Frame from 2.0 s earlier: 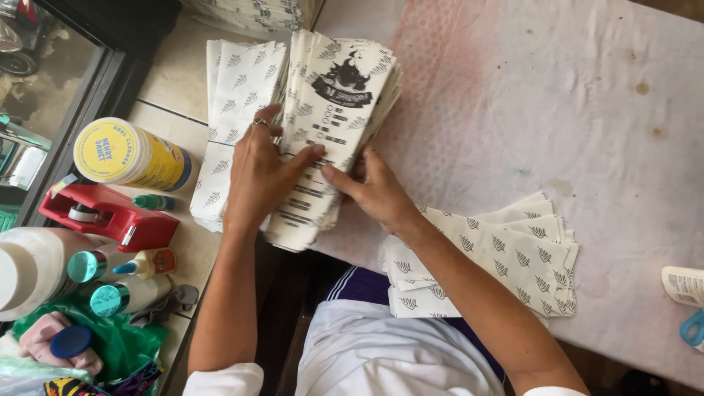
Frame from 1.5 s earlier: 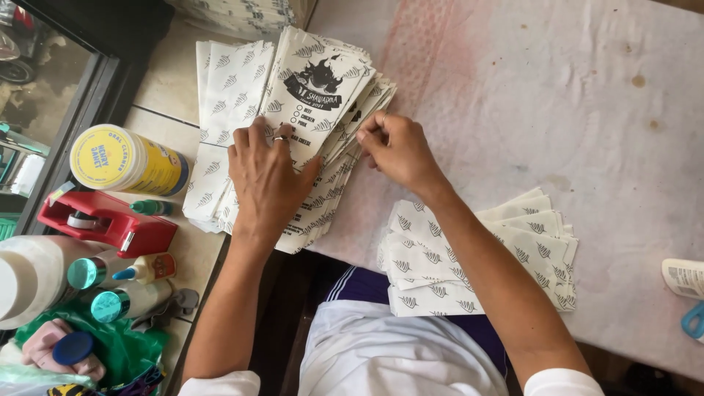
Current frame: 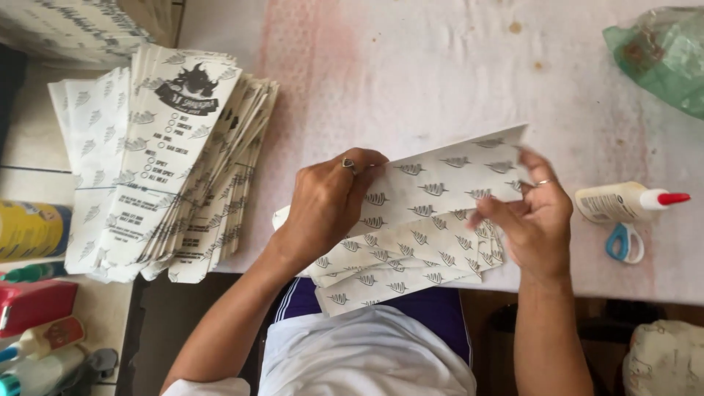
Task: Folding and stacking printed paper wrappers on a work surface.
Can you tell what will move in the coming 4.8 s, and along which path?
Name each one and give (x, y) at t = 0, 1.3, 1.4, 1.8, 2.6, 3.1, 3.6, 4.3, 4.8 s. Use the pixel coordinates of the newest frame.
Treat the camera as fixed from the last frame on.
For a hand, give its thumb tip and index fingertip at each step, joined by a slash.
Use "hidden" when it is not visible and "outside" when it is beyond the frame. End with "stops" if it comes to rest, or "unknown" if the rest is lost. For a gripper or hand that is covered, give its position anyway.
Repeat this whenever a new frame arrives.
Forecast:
folded leaf-print paper wrapper: (424, 185) (424, 205) (423, 207) (414, 215) (422, 250) (429, 232) (419, 207) (409, 210) (409, 210)
folded leaf-print paper wrapper: hidden hidden hidden hidden hidden hidden (468, 248) (443, 272) (408, 238)
left hand: (377, 171)/(377, 158) (390, 209)/(381, 214) (389, 211)/(380, 212) (383, 218)/(372, 212) (403, 244)/(392, 220) (393, 238)/(387, 232) (385, 219)/(372, 221) (389, 261)/(382, 223) (369, 264)/(364, 256)
right hand: (489, 201)/(522, 148) (526, 194)/(499, 165) (515, 198)/(500, 165) (486, 220)/(496, 211) (499, 211)/(501, 205) (488, 233)/(518, 197) (572, 248)/(574, 238) (534, 209)/(538, 212) (528, 275)/(482, 246)

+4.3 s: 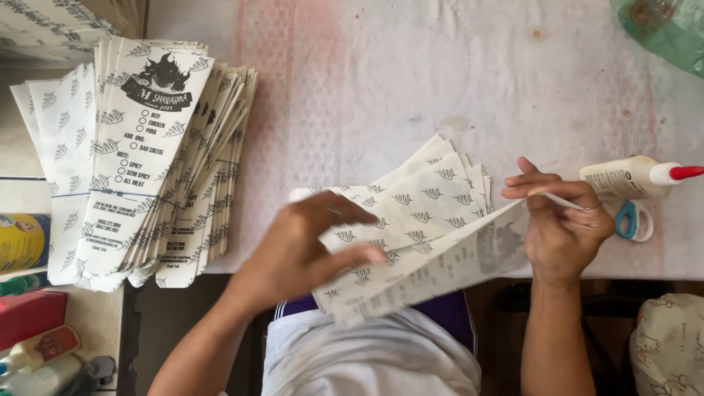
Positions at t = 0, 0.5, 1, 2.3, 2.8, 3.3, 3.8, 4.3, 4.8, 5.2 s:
folded leaf-print paper wrapper: (440, 264) (400, 231) (403, 243) (403, 243) (403, 243) (403, 243) (403, 243) hidden hidden hidden
folded leaf-print paper wrapper: hidden hidden hidden (415, 204) (401, 205) (402, 197) (406, 201) (412, 218) (414, 212) (413, 212)
left hand: (380, 257)/(372, 216) (363, 258)/(358, 249) (191, 146)/(140, 132) (412, 209)/(405, 195) (411, 236)/(403, 220) (395, 215)/(390, 215) (395, 207)/(393, 206) (407, 214)/(401, 208) (410, 190)/(402, 189) (397, 205)/(392, 202)
right hand: (535, 191)/(539, 195) (529, 264)/(480, 233) (402, 263)/(386, 218) (489, 199)/(511, 182) (484, 197)/(485, 175) (510, 187)/(481, 177) (484, 201)/(486, 185) (478, 204)/(498, 184) (498, 178)/(500, 179) (488, 184)/(494, 174)

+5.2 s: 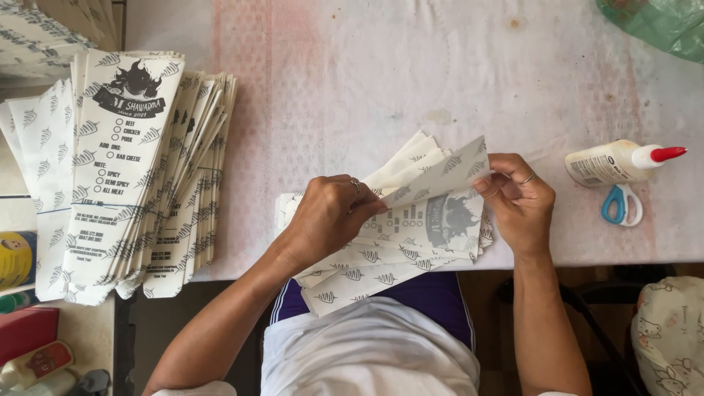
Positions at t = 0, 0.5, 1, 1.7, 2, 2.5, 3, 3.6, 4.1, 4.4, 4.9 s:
folded leaf-print paper wrapper: (396, 209) (399, 217) (394, 219) (340, 197) (222, 147) (354, 161) (383, 223) (296, 188) (198, 99) (366, 184) (376, 237)
folded leaf-print paper wrapper: hidden hidden hidden (369, 229) (388, 191) (377, 226) hidden hidden hidden hidden hidden
folded leaf-print paper wrapper: hidden hidden hidden hidden hidden hidden hidden (390, 226) (385, 204) (372, 230) hidden
left hand: (379, 203)/(374, 201) (384, 215)/(377, 211) (384, 222)/(369, 217) (316, 203)/(305, 199) (178, 122)/(182, 113) (326, 175)/(317, 169) (374, 215)/(360, 214) (266, 195)/(262, 175) (124, 110)/(113, 128) (305, 190)/(293, 182) (281, 186)/(249, 165)
right hand: (470, 177)/(476, 167) (472, 186)/(490, 163) (466, 192)/(490, 177) (469, 205)/(474, 204) (482, 213)/(476, 222) (488, 182)/(491, 156) (474, 201)/(488, 187) (496, 212)/(496, 210) (481, 201)/(468, 218) (485, 196)/(505, 146) (453, 223)/(446, 199)

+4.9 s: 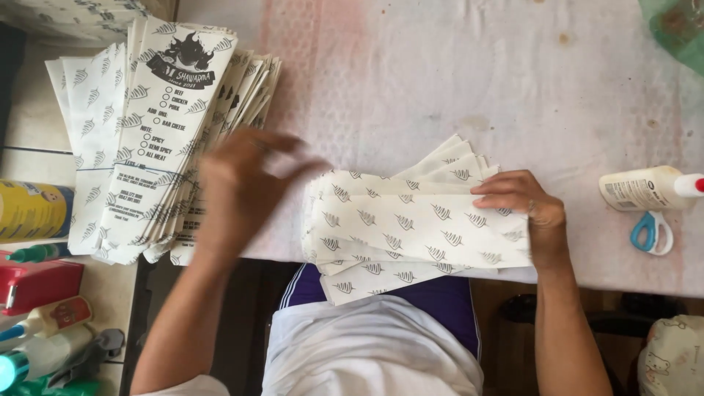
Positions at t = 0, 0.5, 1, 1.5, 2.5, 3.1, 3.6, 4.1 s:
folded leaf-print paper wrapper: hidden hidden (295, 34) (437, 190) (422, 192) (416, 207) (373, 159) (330, 96)
folded leaf-print paper wrapper: hidden hidden hidden hidden hidden hidden (401, 225) (426, 242)
left hand: (320, 171)/(293, 147) (176, 125)/(183, 165) (265, 59)/(286, 62) (422, 228)/(412, 178) (392, 215)/(386, 207) (397, 209)/(386, 202) (335, 150)/(336, 143) (301, 96)/(277, 93)
right hand: (482, 229)/(477, 205) (535, 212)/(498, 202) (533, 190)/(529, 167) (506, 190)/(513, 174) (525, 195)/(519, 173) (496, 213)/(519, 176) (514, 240)/(525, 233) (515, 227)/(522, 216)

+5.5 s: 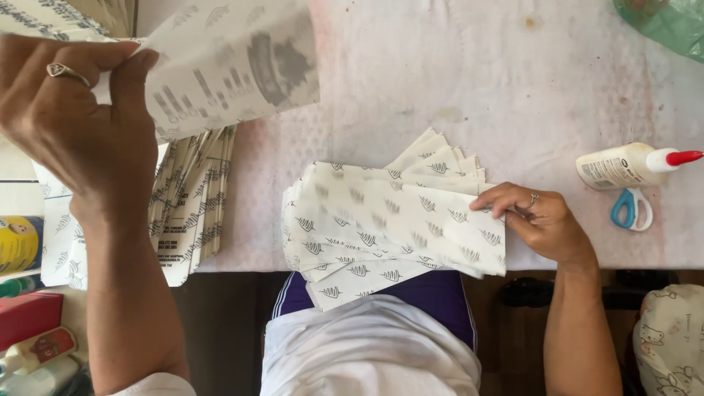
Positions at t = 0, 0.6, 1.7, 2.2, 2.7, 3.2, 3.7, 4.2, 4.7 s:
folded leaf-print paper wrapper: (209, 72) (423, 174) (393, 226) (405, 239) stops
folded leaf-print paper wrapper: hidden hidden (107, 15) (406, 194) (396, 191) (397, 184) (385, 192) (395, 201) (298, 129)
folded leaf-print paper wrapper: hidden hidden hidden hidden hidden hidden hidden (406, 232) (484, 298)
left hand: (160, 41)/(134, 54) (363, 200)/(332, 198) (115, 20)/(135, 34) (410, 186)/(390, 150) (386, 227)/(381, 203) (380, 196)/(377, 198) (372, 187)/(368, 190) (384, 210)/(371, 204) (276, 118)/(272, 109)
right hand: (499, 211)/(494, 220) (491, 215)/(548, 137) (495, 190)/(485, 196) (484, 194)/(504, 152) (482, 185)/(481, 161) (507, 173)/(490, 150) (472, 204)/(481, 170) (475, 210)/(485, 198) (577, 217)/(565, 213)

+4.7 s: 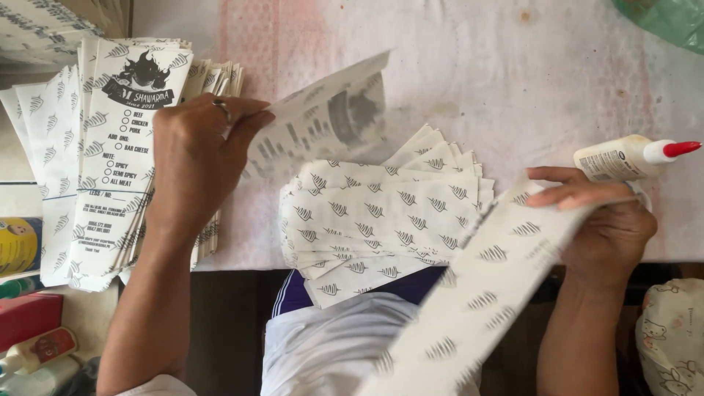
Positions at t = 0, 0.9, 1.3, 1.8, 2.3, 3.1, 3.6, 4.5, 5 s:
folded leaf-print paper wrapper: (292, 126) (394, 221) (409, 225) (398, 219) (399, 225) (390, 225) (389, 226) (266, 98) (275, 53)
folded leaf-print paper wrapper: (479, 291) (394, 248) hidden hidden hidden hidden hidden hidden hidden
folded leaf-print paper wrapper: hidden hidden hidden hidden hidden hidden hidden (398, 198) (420, 211)
left hand: (269, 116)/(265, 106) (377, 221)/(363, 213) (375, 212)/(365, 215) (378, 219)/(362, 220) (394, 226)/(370, 216) (407, 216)/(395, 209) (405, 219)/(395, 208) (221, 50)/(204, 71) outside/(215, 58)
right hand: (572, 210)/(560, 206) (499, 213)/(511, 177) (490, 199)/(499, 183) (487, 199)/(511, 168) (481, 182)/(505, 158) (469, 198)/(474, 186) (467, 196)/(473, 195) (507, 224)/(498, 224) (534, 181)/(529, 183)

